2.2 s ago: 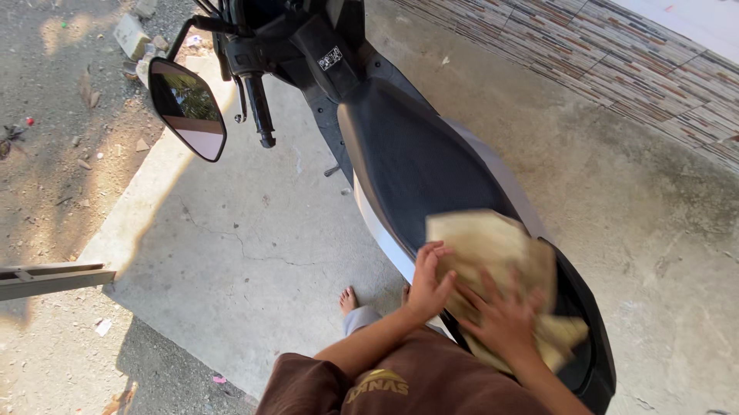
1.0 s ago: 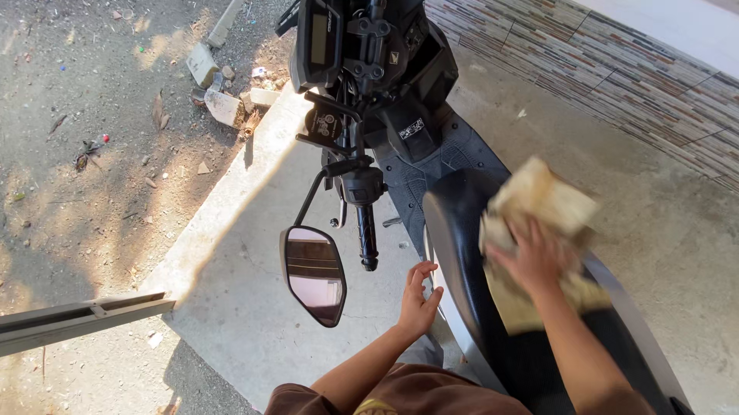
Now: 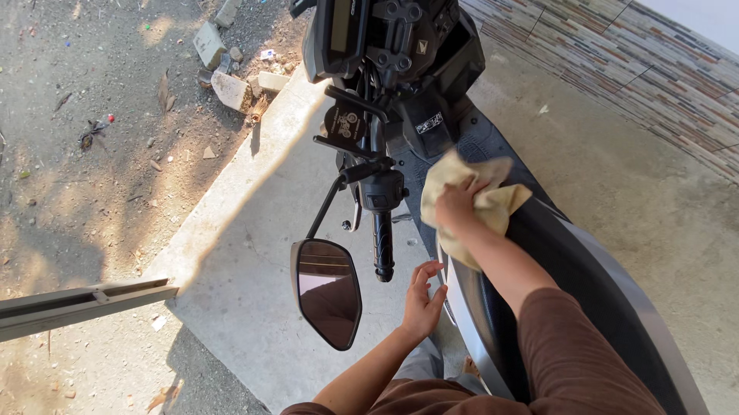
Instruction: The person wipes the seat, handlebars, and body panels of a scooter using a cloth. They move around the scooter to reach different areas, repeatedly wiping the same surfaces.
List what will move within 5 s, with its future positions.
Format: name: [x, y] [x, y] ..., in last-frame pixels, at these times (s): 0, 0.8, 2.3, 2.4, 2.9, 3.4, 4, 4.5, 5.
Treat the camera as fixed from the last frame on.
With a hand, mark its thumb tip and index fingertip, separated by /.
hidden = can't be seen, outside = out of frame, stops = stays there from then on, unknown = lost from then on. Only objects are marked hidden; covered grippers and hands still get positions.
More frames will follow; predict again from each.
beige cleaning cloth: [468, 202] [516, 250] outside outside [549, 342] [539, 282] [540, 265] [514, 334] [488, 259]
left hand: [443, 288]/[442, 267] [459, 307]/[464, 287] [527, 361]/[535, 344] [529, 363]/[536, 346] [513, 365]/[520, 345] [467, 351]/[472, 329] [439, 301]/[445, 285] [494, 329]/[497, 279] [456, 274]/[458, 255]
right hand: [443, 218]/[449, 198] [477, 261]/[496, 214] outside outside [498, 362]/[505, 329] [484, 296]/[502, 259] [491, 263]/[511, 236] [499, 278]/[530, 273] [453, 268]/[467, 237]

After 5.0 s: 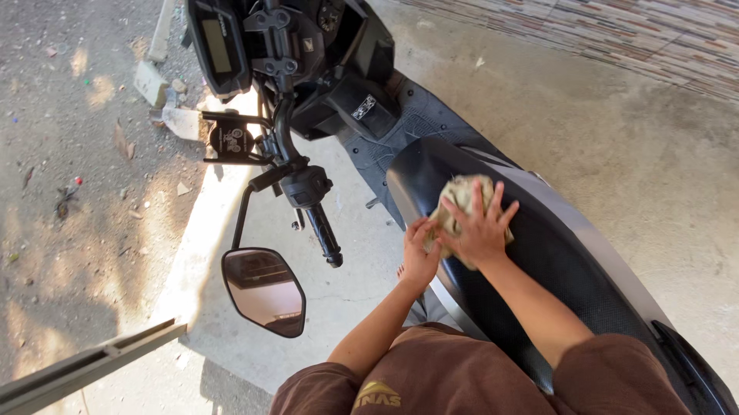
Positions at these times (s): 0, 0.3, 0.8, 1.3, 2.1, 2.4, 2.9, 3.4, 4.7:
beige cleaning cloth: [466, 216] [470, 226] [467, 174] [475, 203] [442, 232] [398, 162] [413, 127] [446, 184] [441, 146]
left hand: [439, 238]/[436, 219] [436, 239]/[428, 218] [429, 224]/[413, 198] [447, 231]/[465, 213] [392, 224]/[392, 207] [387, 230]/[389, 214] [393, 214]/[398, 200] [421, 225]/[416, 204] [481, 211]/[460, 179]
right hand: [434, 233]/[442, 198] [446, 245]/[435, 222] [430, 181]/[446, 154] [496, 255]/[468, 216] [440, 256]/[433, 242] [396, 194]/[395, 182] [377, 147]/[400, 135] [427, 219]/[429, 200] [438, 153]/[432, 152]

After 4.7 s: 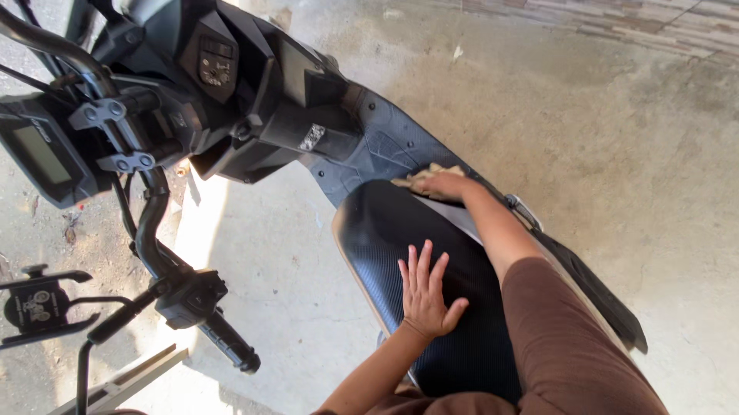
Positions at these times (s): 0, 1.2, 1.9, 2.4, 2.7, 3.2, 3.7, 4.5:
beige cleaning cloth: [430, 178] [443, 198] [616, 319] [609, 302] [656, 392] outside outside outside
left hand: [468, 297]/[441, 252] [468, 310]/[445, 270] [379, 296]/[352, 263] [405, 404]/[389, 375] outside outside outside outside
right hand: [426, 189]/[420, 184] [434, 218]/[437, 205] [616, 348]/[612, 314] [589, 300]/[605, 278] [643, 413]/[660, 374] outside outside outside

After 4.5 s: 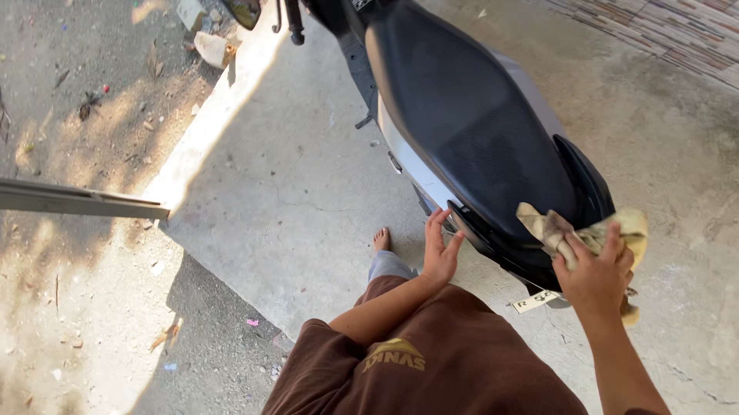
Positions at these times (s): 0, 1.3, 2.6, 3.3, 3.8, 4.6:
beige cleaning cloth: [589, 242] [334, 55] [452, 113] [471, 78] [403, 99] [507, 216]
left hand: [458, 239]/[449, 217] [270, 45]/[249, 16] [269, 46]/[250, 17] [271, 36]/[251, 11] [269, 39]/[252, 10] [332, 81]/[339, 60]
right hand: [556, 264]/[569, 248] [327, 86]/[330, 68] [430, 132]/[433, 112] [447, 88]/[459, 75] [395, 118]/[397, 111] [518, 229]/[518, 195]

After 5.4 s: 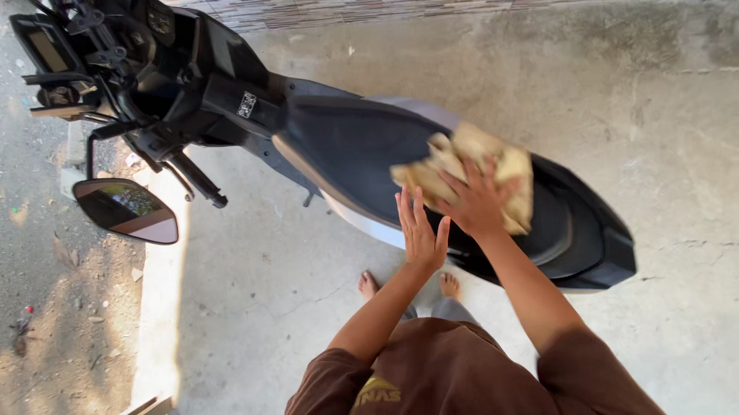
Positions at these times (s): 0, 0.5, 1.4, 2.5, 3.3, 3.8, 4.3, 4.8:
beige cleaning cloth: [473, 178] [464, 161] [521, 206] [555, 243] [541, 243] [467, 139] [566, 231] [565, 260]
left hand: [444, 222]/[415, 193] [465, 219]/[423, 191] [472, 226]/[433, 200] [537, 261]/[507, 238] [553, 262]/[531, 284] [558, 250]/[536, 272] [564, 240]/[528, 234] [550, 241]/[519, 233]
right hand: [437, 211]/[442, 182] [435, 203]/[429, 177] [474, 242]/[475, 211] [547, 270]/[551, 235] [543, 257]/[539, 226] [475, 144]/[473, 143] [560, 282]/[552, 265] [578, 291]/[555, 282]

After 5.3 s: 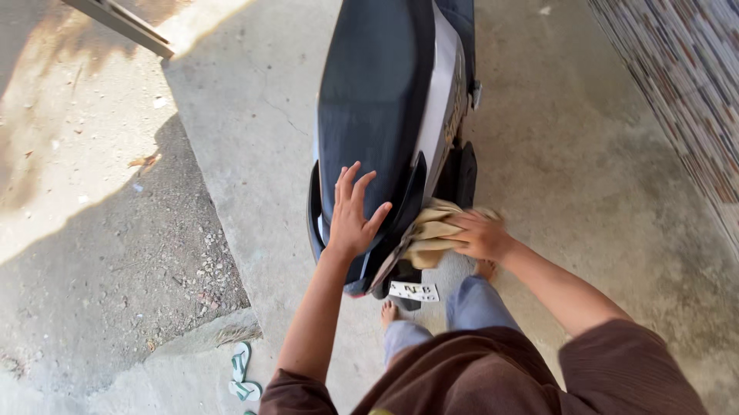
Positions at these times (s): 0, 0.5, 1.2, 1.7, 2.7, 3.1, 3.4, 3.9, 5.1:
beige cleaning cloth: [439, 233] [434, 149] [454, 83] [447, 113] [454, 68] [437, 44] [445, 49] [462, 80] [448, 104]
left hand: [386, 205]/[368, 175] [407, 166]/[382, 142] [416, 170]/[390, 149] [427, 158]/[401, 134] [438, 52]/[419, 31] [448, 55]/[425, 36] [424, 95]/[431, 60] [430, 63]/[427, 44] [538, 125]/[549, 109]
right hand: [455, 246]/[445, 232] [416, 166]/[411, 153] [440, 93]/[449, 68] [431, 122]/[435, 95] [443, 63]/[443, 54] [425, 39]/[423, 43] [428, 38]/[422, 39] [456, 89]/[461, 78] [442, 112]/[449, 100]

